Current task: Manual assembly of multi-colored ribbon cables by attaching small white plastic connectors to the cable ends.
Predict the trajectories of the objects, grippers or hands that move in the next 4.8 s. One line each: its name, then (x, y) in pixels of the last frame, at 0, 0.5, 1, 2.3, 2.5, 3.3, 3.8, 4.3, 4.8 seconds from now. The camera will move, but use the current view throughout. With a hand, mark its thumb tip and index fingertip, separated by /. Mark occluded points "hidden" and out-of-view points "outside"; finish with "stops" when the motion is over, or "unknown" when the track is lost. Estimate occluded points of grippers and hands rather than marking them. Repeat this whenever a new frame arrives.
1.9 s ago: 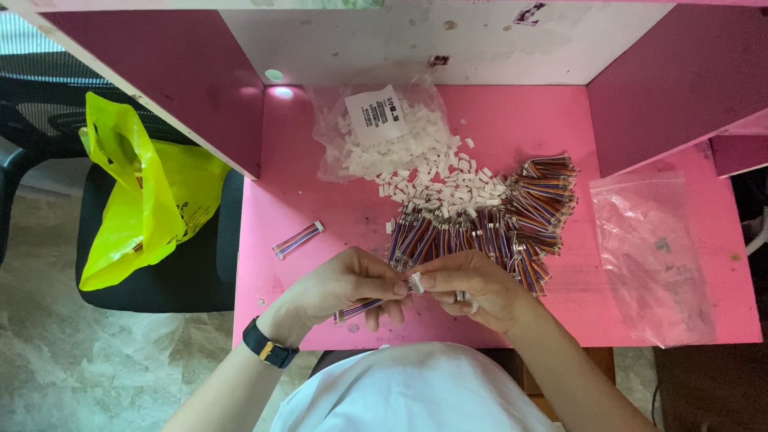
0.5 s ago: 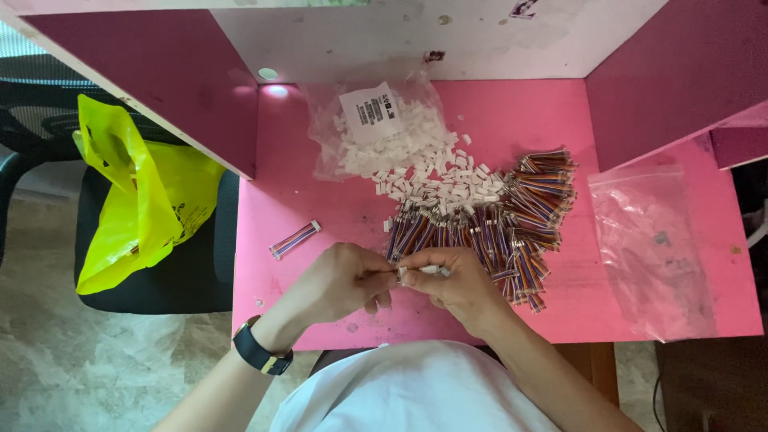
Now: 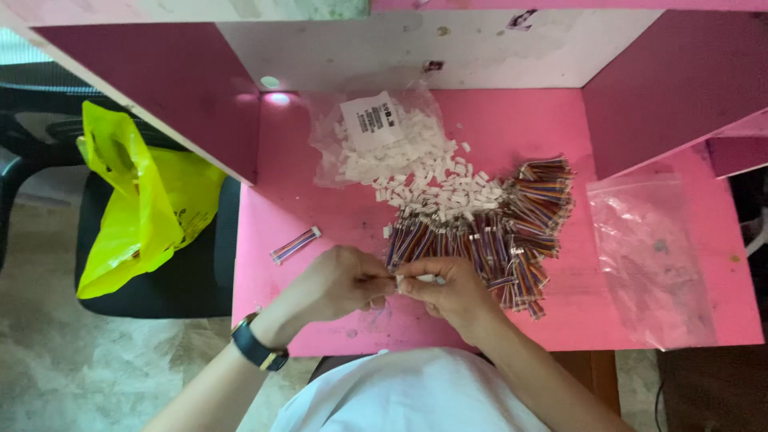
multi-colored ribbon cable: (367, 284) (346, 245) (323, 241) stops
multi-colored ribbon cable: hidden hidden hidden (399, 294) (384, 276) (386, 300) (374, 299) (374, 292) (373, 275)
handful of white plastic connectors: (428, 278) (463, 281) (478, 281) (456, 285) (447, 279) (457, 303) (469, 296) (468, 291) (441, 268)
left hand: (384, 283)/(379, 300) (354, 248)/(366, 253) (406, 261)/(379, 257) (417, 274)/(425, 284) (396, 256)/(405, 258) (407, 292)/(417, 287) (401, 290)/(407, 289) (400, 285)/(405, 285) (399, 282)/(403, 289)
right hand: (404, 286)/(400, 271) (433, 241)/(425, 244) (457, 242)/(448, 247) (425, 248)/(422, 263) (439, 248)/(412, 246) (423, 274)/(408, 272) (431, 277)/(417, 269) (429, 281)/(417, 268) (414, 281)/(411, 267)

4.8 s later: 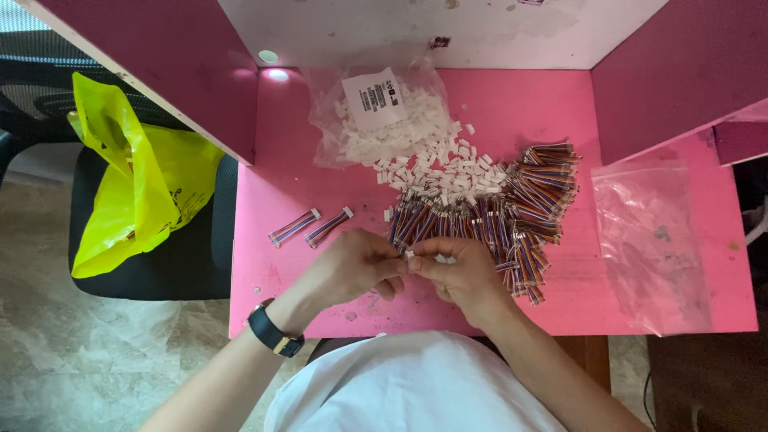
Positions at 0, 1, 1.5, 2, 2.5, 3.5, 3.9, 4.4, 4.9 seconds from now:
multi-colored ribbon cable: (374, 264) (339, 242) (320, 230) stops
multi-colored ribbon cable: hidden hidden (410, 256) (394, 252) (397, 282) (385, 291) (382, 296) (386, 300) (372, 301)
handful of white plastic connectors: (443, 258) (488, 257) (451, 289) (454, 284) (458, 278) (438, 277) (442, 280) (447, 284) (460, 294)
left hand: (400, 271)/(404, 278) (368, 238)/(362, 230) (410, 259)/(407, 252) (398, 235)/(414, 233) (416, 269)/(419, 276) (404, 275)/(412, 274) (402, 280)/(411, 278) (410, 294)/(421, 287) (401, 290)/(405, 296)
right hand: (415, 271)/(412, 257) (479, 216)/(466, 224) (424, 263)/(420, 263) (417, 281)/(413, 282) (426, 244)/(417, 248) (430, 251)/(419, 249) (420, 248)/(409, 248) (422, 287)/(399, 267) (428, 281)/(412, 267)

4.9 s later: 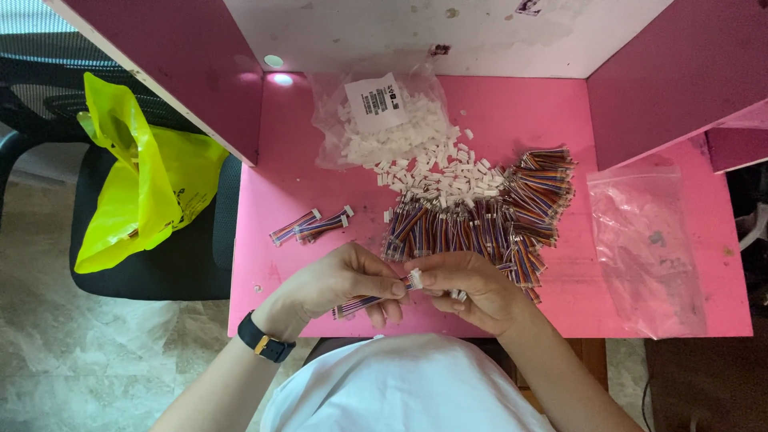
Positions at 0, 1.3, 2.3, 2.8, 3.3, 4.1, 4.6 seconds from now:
multi-colored ribbon cable: (372, 299) (380, 280) (293, 203) stops
multi-colored ribbon cable: hidden hidden (409, 240) (407, 232) (413, 265) (391, 261) (383, 265)
handful of white plastic connectors: (458, 294) (446, 276) (440, 267) (440, 274) (458, 257) (447, 249) (444, 256)
left hand: (401, 289)/(405, 295) (396, 281)/(401, 288) (409, 236)/(405, 234) (408, 206)/(415, 208) (433, 253)/(432, 256) (410, 248)/(415, 246) (403, 249)/(411, 247)
right hand: (427, 280)/(412, 267) (412, 286)/(408, 269) (422, 239)/(417, 242) (416, 256)/(416, 265) (431, 229)/(427, 233) (435, 229)/(420, 221) (419, 239)/(402, 234)

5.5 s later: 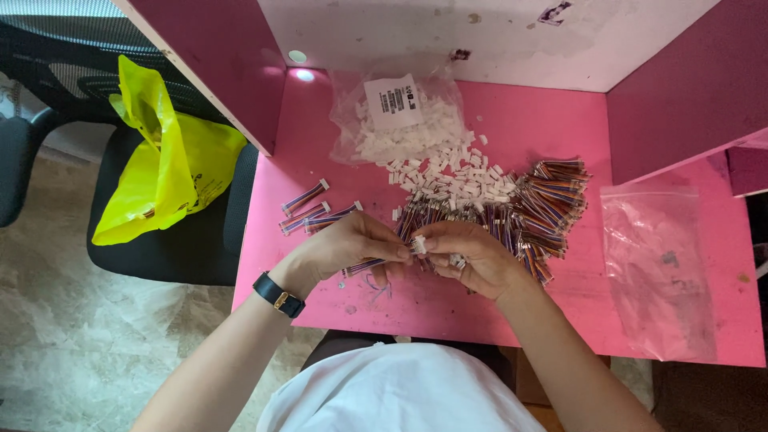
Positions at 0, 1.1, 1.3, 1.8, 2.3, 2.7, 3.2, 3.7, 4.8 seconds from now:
multi-colored ribbon cable: (377, 259) (375, 258) (377, 258) (384, 251) (380, 244) (317, 203) stops
multi-colored ribbon cable: hidden hidden hidden hidden hidden hidden hidden (424, 247) (405, 267)
handful of white plastic connectors: (457, 262) (460, 266) (462, 268) (451, 247) (442, 245) (471, 249) (447, 273) (458, 265) (452, 260)
left hand: (404, 255)/(409, 253) (403, 258)/(407, 253) (405, 259)/(408, 254) (407, 255)/(409, 262) (397, 249)/(403, 253) (388, 236)/(379, 230) (440, 260)/(428, 250) (424, 247)/(409, 246) (418, 247)/(425, 250)
right hand: (430, 246)/(419, 235) (428, 250)/(417, 237) (428, 254)/(419, 238) (422, 255)/(420, 244) (412, 247)/(412, 239) (464, 217)/(455, 217) (426, 238)/(428, 254) (442, 237)/(439, 244) (424, 231)/(419, 240)

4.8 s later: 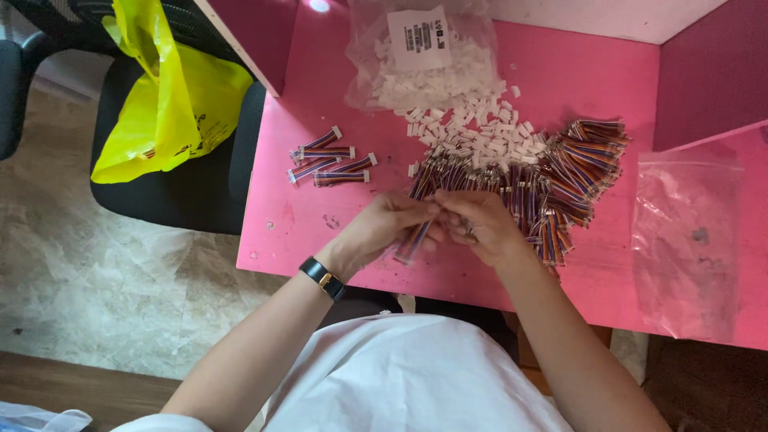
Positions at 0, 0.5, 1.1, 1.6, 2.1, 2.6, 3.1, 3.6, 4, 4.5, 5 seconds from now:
multi-colored ribbon cable: (416, 234) (406, 241) (403, 234) (391, 240) (391, 240) (391, 239) (395, 234) (394, 228) (399, 227) (408, 229) (415, 227)
handful of white plastic connectors: (468, 229) (460, 234) (462, 241) (469, 242) (468, 242) (471, 248) (471, 247) (462, 225) (463, 225) (464, 224) (461, 241)
left hand: (433, 213)/(439, 216) (424, 228)/(428, 230) (424, 220)/(430, 221) (416, 232)/(423, 232) (416, 236)/(419, 235) (421, 235)/(422, 236) (421, 238)/(421, 238) (416, 231)/(418, 240) (417, 228)/(421, 237) (413, 219)/(406, 225) (421, 212)/(419, 213)
right hand: (440, 196)/(434, 205) (445, 221)/(433, 203) (438, 221)/(428, 210) (440, 230)/(429, 218) (440, 229)/(430, 214) (436, 233)/(431, 217) (435, 233)/(430, 222) (429, 232)/(431, 220) (430, 230)/(431, 218) (430, 227)/(430, 215) (437, 223)/(431, 215)

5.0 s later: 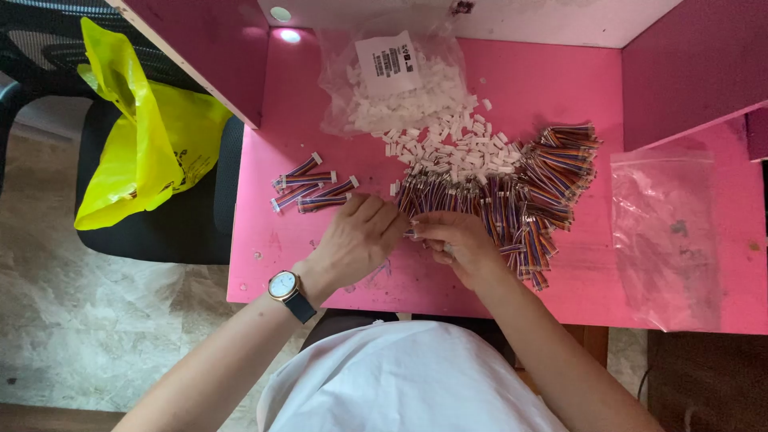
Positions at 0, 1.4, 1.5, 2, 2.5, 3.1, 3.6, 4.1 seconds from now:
multi-colored ribbon cable: (396, 236) (380, 235) (381, 234) (332, 191) (314, 195) stops
multi-colored ribbon cable: hidden hidden hidden hidden (417, 230) (427, 225) (435, 244) (421, 246)
handful of white plastic connectors: (445, 246) (440, 231) (441, 231) hidden hidden (463, 273) (466, 257) (469, 240)
left hand: (399, 222)/(399, 222) (397, 242)/(394, 252) (398, 243)/(391, 250) (340, 202)/(349, 202) (403, 241)/(401, 238) (422, 228)/(432, 226) (441, 233)/(442, 240) (439, 226)/(439, 236)
right hand: (419, 230)/(414, 223) (411, 239)/(410, 226) (408, 240)/(408, 227) (463, 226)/(463, 229) (424, 248)/(438, 248) (447, 239)/(439, 257) (436, 255)/(437, 265) (441, 204)/(438, 219)

